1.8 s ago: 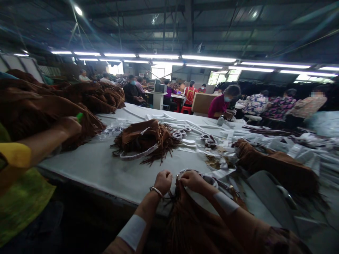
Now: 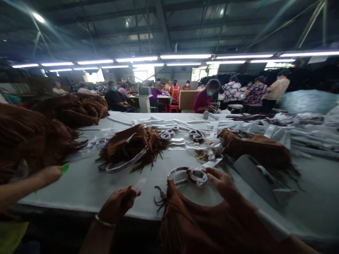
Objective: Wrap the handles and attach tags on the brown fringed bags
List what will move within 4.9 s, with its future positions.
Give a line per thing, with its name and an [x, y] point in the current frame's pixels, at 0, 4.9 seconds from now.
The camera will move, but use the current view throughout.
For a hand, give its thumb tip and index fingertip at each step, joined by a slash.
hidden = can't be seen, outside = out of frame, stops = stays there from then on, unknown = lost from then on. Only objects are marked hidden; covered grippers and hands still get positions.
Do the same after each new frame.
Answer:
brown fringed bag: [199, 222] [277, 150]
brown fringed bag: [130, 145] [186, 201]
right hand: [206, 174]/[205, 169] [231, 177]/[217, 163]

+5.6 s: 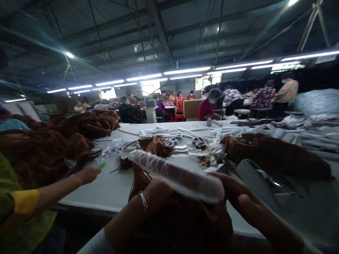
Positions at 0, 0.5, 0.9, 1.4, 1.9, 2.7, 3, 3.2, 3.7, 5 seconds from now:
brown fringed bag: [183, 215] [190, 228] [192, 223] [195, 216] [194, 211] [211, 206] [208, 217] [201, 213] [206, 201] [208, 200]

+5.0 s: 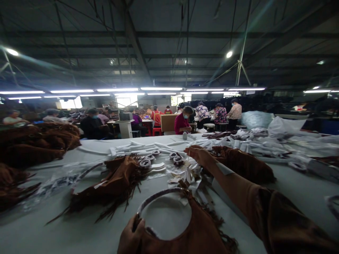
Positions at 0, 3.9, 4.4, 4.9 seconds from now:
brown fringed bag: [191, 238] hidden hidden [202, 225]

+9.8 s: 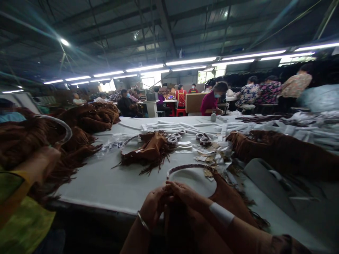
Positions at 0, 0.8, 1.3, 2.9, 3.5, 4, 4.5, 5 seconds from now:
brown fringed bag: [204, 219] [207, 222] [212, 227] [220, 185] [209, 184] [200, 184] [207, 226] [219, 244]
coiled strap in white wrap: [205, 141] [205, 141] [205, 141] [205, 141] [203, 135] [199, 176] [191, 193] [196, 197]
left hand: [167, 186]/[172, 187] [156, 174]/[151, 168] [184, 162]/[182, 164] [192, 167]/[186, 177] unknown
right hand: [169, 183]/[165, 191] [212, 176]/[209, 172] [221, 172]/[221, 160] [204, 155]/[203, 158] [204, 139]/[202, 135] [200, 172]/[201, 172] [195, 189]/[196, 186] [209, 192]/[207, 184]

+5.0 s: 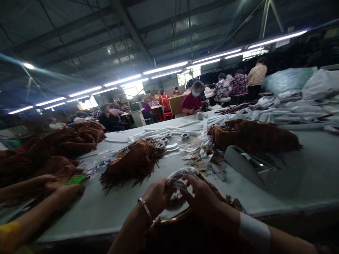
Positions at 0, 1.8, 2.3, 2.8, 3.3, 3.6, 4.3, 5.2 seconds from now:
brown fringed bag: [193, 231] hidden hidden [215, 206] [216, 210] [215, 211] [196, 225] [181, 231]
coiled strap in white wrap: [176, 195] hidden hidden [176, 186] [176, 186] [177, 186] [175, 189] [170, 190]
strip of clear tape: hidden hidden hidden [230, 176] [243, 187] [242, 188] [185, 196] [168, 184]
right hand: [183, 188]/[182, 181] [214, 166]/[213, 162] [240, 176]/[237, 177] [239, 181]/[239, 182] [240, 179]/[232, 179] [241, 178]/[243, 181] [182, 199]/[187, 207] [172, 191]/[172, 196]

